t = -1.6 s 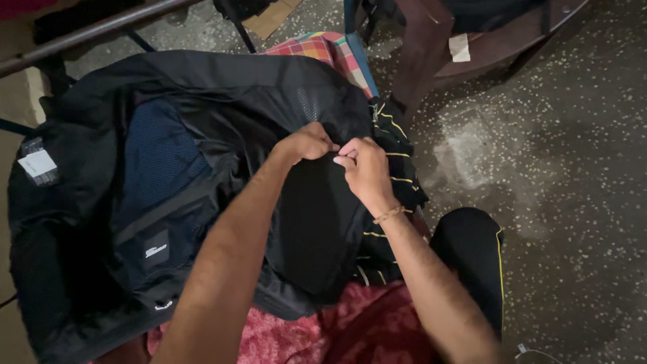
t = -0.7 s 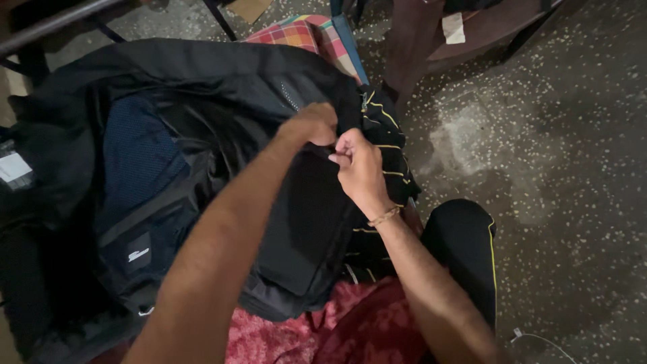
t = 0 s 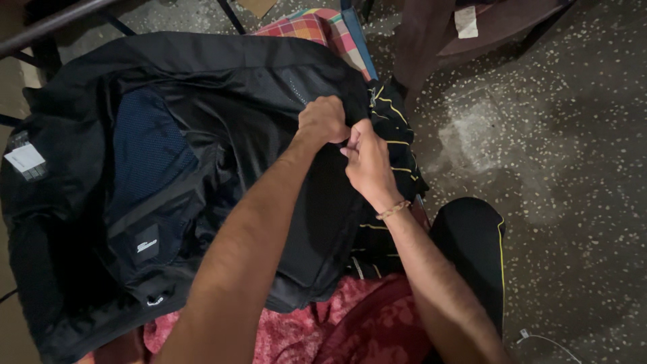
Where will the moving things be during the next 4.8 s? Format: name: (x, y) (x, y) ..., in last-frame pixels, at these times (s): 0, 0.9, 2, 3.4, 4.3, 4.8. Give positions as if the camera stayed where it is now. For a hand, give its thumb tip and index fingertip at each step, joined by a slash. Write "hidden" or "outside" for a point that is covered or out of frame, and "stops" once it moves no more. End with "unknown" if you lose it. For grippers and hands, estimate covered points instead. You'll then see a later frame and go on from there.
black jacket with blue mesh lining: (187, 182) (185, 182) (185, 179) (179, 187) (175, 196) (167, 197)
grey foam pad: hidden hidden hidden hidden (327, 180) (331, 167)
left hand: (345, 133)/(334, 117) (343, 122)/(332, 129) (332, 142)/(332, 134) (302, 136)/(294, 140) (355, 258)/(359, 216) (352, 251)/(347, 203)
right hand: (346, 148)/(353, 138) (338, 148)/(346, 152) (339, 151)/(337, 149) (324, 145)/(323, 150) (332, 136)/(332, 134) (336, 120)/(333, 118)

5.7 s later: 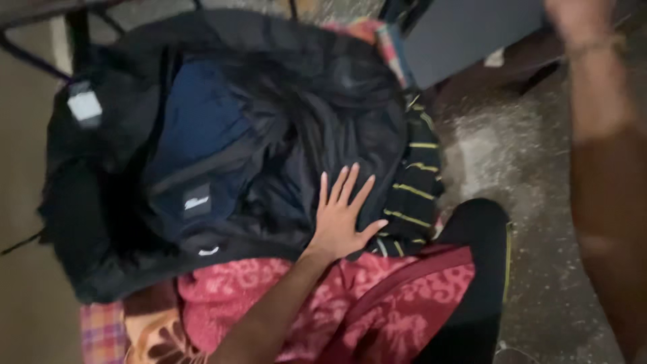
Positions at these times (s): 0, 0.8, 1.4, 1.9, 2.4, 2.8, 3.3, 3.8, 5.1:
grey foam pad: (475, 35) (304, 150) (334, 180) (357, 168) (329, 190) (327, 166) (351, 141) (342, 141) (337, 149)
black cloth with yellow stripes: (414, 187) (421, 194) (388, 277) (376, 262) (394, 231) (395, 222) (400, 195) (400, 199) (413, 198)
left hand: (382, 221)/(369, 176) (273, 163)/(291, 149) (300, 165)/(331, 151) (312, 169)/(337, 158) (300, 165)/(321, 155) (281, 160)/(294, 146) (324, 169)/(326, 153) (320, 176)/(327, 167) (317, 167)/(319, 155)
right hand: (469, 15)/(473, 10) (402, 235)/(411, 230) (413, 170)/(415, 167) (309, 215)/(301, 182) (314, 169)/(308, 135) (311, 208)/(293, 189) (315, 140)/(319, 109) (329, 181)/(313, 156) (328, 159)/(328, 127)

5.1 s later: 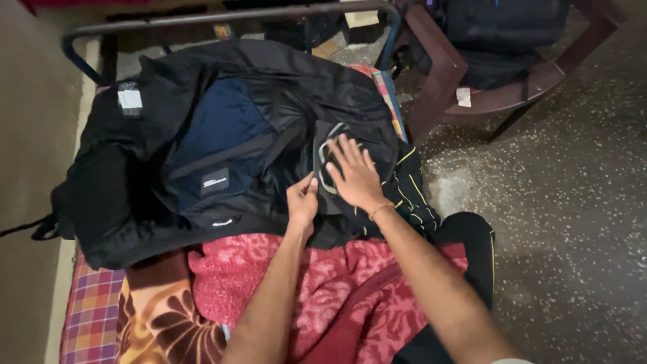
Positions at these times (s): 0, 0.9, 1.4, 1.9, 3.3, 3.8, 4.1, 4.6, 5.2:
grey foam pad: (334, 167) (307, 168) (322, 164) (313, 168) (303, 188) (283, 184) (285, 186) (281, 184) (288, 181)
black cloth with yellow stripes: (402, 194) (393, 212) (389, 201) (383, 213) (398, 206) (406, 203) (404, 192) (399, 204) (405, 228)
left hand: (316, 181)/(318, 171) (279, 170)/(320, 165) (316, 174)/(333, 172) (284, 163)/(308, 164) (286, 166)/(293, 161) (236, 177)/(255, 163) (238, 177)/(255, 165) (240, 174)/(251, 162) (244, 169)/(259, 158)
right hand: (330, 169)/(331, 143) (313, 227)/(317, 188) (351, 169)/(374, 141) (314, 232)/(301, 205) (347, 216)/(340, 188) (344, 203)/(334, 187) (354, 166)/(363, 135) (353, 200)/(351, 184) (391, 266)/(398, 268)

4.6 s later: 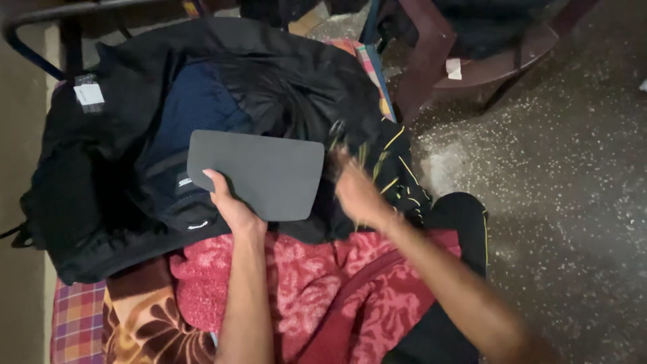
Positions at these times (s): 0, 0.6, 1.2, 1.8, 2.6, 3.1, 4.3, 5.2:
black jacket with blue mesh lining: (214, 142) (214, 142) (214, 142) (214, 142) (219, 147) (218, 146) (226, 146) (228, 146)
grey foam pad: (258, 173) (264, 169) (341, 91) (396, 94) (404, 82) (405, 110) (360, 92) (354, 110)
black cloth with yellow stripes: (389, 182) (396, 209) (388, 217) stops
left hand: (209, 167)/(223, 151) (212, 162)/(230, 146) (313, 97)/(313, 92) (333, 94)/(337, 102) (343, 147)/(345, 131) (342, 154)/(351, 142) (345, 150)/(349, 143) (343, 156)/(351, 148)
right hand: (338, 183)/(336, 166) (380, 251)/(388, 251) (393, 134)/(393, 121) (443, 94)/(445, 84) (446, 68)/(437, 75) (447, 112)/(440, 112) (373, 106)/(366, 84) (376, 117)/(367, 98)

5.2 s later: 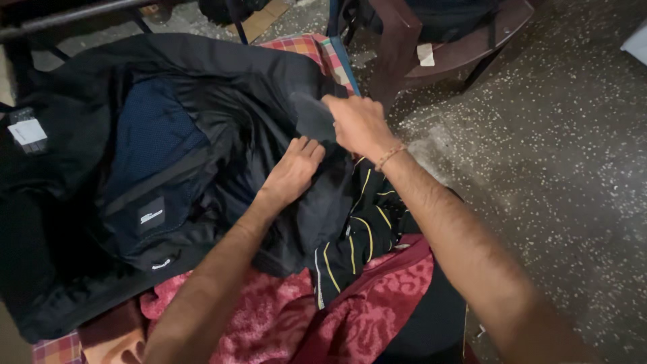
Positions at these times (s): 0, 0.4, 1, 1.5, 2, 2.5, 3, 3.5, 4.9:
grey foam pad: (315, 118) (325, 68) (285, 121) (285, 124) (320, 103) (358, 96) (341, 95) (327, 99) (322, 139)
left hand: (310, 166)/(317, 157) (307, 173)/(314, 163) (315, 172)/(318, 164) (318, 169)/(325, 157) (320, 159)/(319, 155) (311, 138)/(307, 135) (311, 133)/(306, 128) (338, 130)/(331, 127) (310, 134)/(299, 129)
right hand: (339, 124)/(327, 105) (350, 81)/(349, 81) (311, 137)/(314, 141) (313, 135)/(315, 138) (347, 107)/(344, 99) (375, 88)/(363, 72) (352, 86)/(343, 77) (338, 100)/(325, 84) (326, 143)/(316, 134)

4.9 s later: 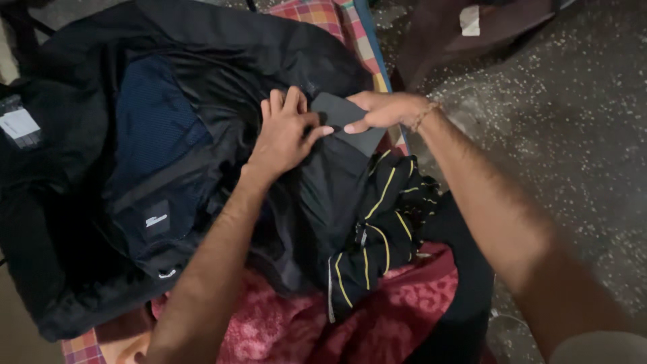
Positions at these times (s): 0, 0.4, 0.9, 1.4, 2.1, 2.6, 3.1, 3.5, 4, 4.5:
grey foam pad: (342, 126) (350, 132) (358, 118) (349, 132) (316, 131) (337, 117) (326, 125) (326, 130) (333, 133) (340, 125)
left hand: (329, 127)/(316, 119) (356, 111)/(342, 100) (344, 105)/(358, 94) (337, 125)/(341, 116) (303, 95)/(289, 85) (301, 73)/(290, 73) (315, 47)/(304, 43) (313, 54)/(302, 32) (347, 119)/(357, 111) (357, 113)/(366, 105)
right hand: (346, 133)/(335, 120) (377, 93)/(373, 108) (379, 113)/(367, 116) (368, 115)/(365, 126) (323, 115)/(318, 107) (361, 107)/(351, 92) (344, 118)/(333, 111) (335, 125)/(322, 110) (351, 130)/(344, 117) (354, 119)/(351, 110)

